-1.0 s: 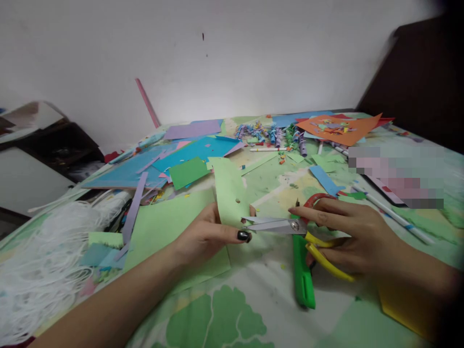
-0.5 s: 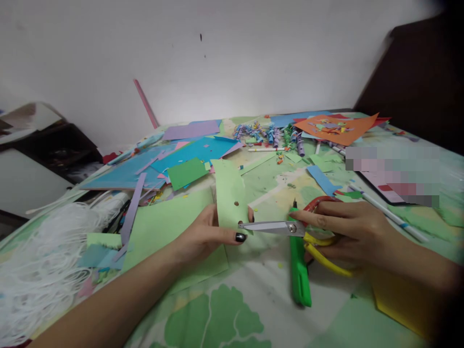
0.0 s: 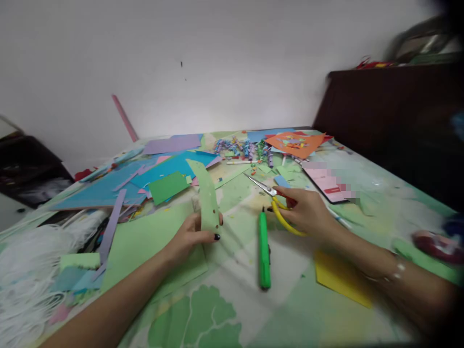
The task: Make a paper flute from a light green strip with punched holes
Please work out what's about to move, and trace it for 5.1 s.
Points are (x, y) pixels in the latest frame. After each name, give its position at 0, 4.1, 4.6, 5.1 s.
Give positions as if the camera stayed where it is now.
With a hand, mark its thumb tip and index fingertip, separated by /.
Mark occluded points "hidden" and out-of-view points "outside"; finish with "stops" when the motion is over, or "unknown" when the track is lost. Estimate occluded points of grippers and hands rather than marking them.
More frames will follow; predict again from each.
light green paper strip with punched holes: (208, 201) (238, 214) stops
scissors with yellow and red handles: (278, 200) (267, 188) stops
left hand: (218, 237)/(221, 225) (227, 220)/(225, 215) (228, 220)/(226, 218) (229, 223)/(229, 213)

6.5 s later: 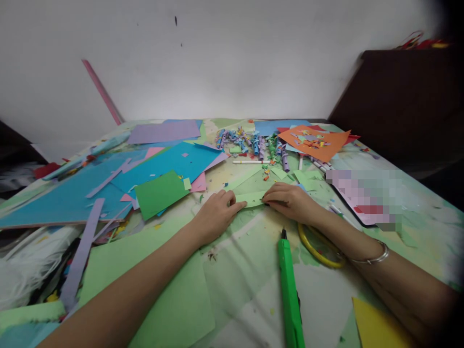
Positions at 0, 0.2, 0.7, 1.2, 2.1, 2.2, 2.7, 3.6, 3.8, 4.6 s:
left hand: (238, 209)/(246, 205) (238, 205)/(241, 208) (231, 206)/(231, 210) (232, 211)/(224, 215) (231, 206)/(232, 213) (231, 206)/(232, 213) (242, 208)/(242, 214) (233, 205)/(234, 210) (233, 204)/(234, 209) (241, 210)/(233, 196)
right hand: (268, 203)/(260, 205) (265, 201)/(257, 204) (269, 200)/(266, 202) (273, 203)/(270, 208) (267, 205)/(264, 207) stops

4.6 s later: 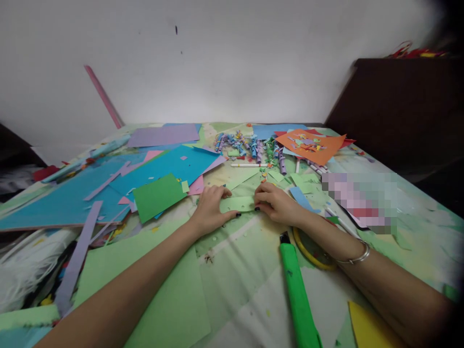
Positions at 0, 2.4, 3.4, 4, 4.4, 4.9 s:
light green paper strip with punched holes: (241, 204) (242, 198) (243, 174) (242, 169) (237, 170) (221, 184)
left hand: (239, 212)/(230, 198) (234, 205)/(240, 200) (241, 184)/(249, 183) (240, 173)/(241, 168) (235, 165)/(234, 164) (204, 143)/(217, 182)

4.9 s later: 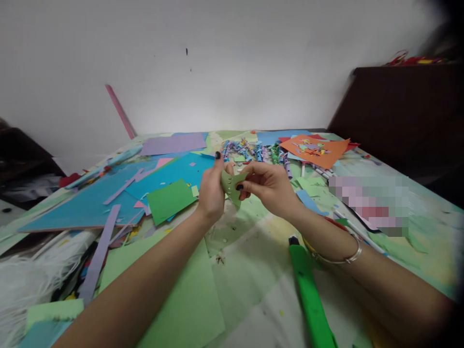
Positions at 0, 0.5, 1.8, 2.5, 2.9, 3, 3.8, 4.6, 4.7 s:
light green paper strip with punched holes: (233, 186) (232, 190) (239, 201) (231, 203) (235, 201) (236, 201) (241, 199) (244, 199) (245, 198)
left hand: (218, 148)/(229, 184) (218, 152)/(223, 186) (234, 210)/(237, 215) (224, 213)/(225, 215) (228, 210)/(232, 211) (227, 210)/(232, 211) (237, 206)/(239, 207) stops
right hand: (238, 186)/(242, 184) (233, 188)/(242, 189) (243, 207)/(241, 209) (237, 206)/(237, 208) (243, 206)/(238, 208) (246, 205)/(240, 207) (250, 202)/(245, 204) (255, 201)/(247, 203) (257, 201)/(248, 203)

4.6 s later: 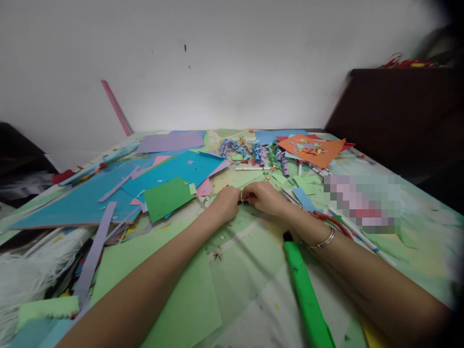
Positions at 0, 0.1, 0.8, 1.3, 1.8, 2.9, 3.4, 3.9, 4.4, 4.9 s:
light green paper strip with punched holes: (241, 197) (243, 196) (245, 195) (245, 195) (247, 194) (223, 197) (251, 193) (250, 193) (245, 191) (243, 190)
left hand: (233, 202)/(238, 205) (232, 202)/(237, 205) (233, 199)/(239, 200) (239, 197)/(240, 199) (236, 199)/(242, 198) (244, 198)/(248, 194) (245, 198)/(247, 198) (243, 198)/(247, 200) (236, 194)/(238, 197) (238, 195)/(238, 195)
right hand: (252, 200)/(244, 201) (254, 199)/(245, 201) (260, 196)/(251, 199) (256, 197)/(251, 200) (260, 197)/(255, 199) (259, 196)/(251, 195) (265, 195)/(257, 198) (263, 196)/(255, 198) (258, 196)/(252, 196) (254, 194)/(249, 195)

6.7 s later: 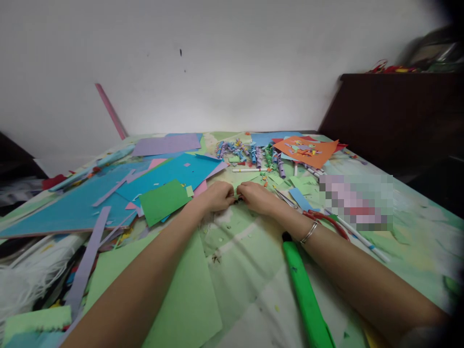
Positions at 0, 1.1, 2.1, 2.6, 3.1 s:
left hand: (232, 199)/(230, 201) (226, 199)/(225, 202) (219, 200)/(222, 203) (216, 199)/(221, 201) (220, 199)/(224, 201)

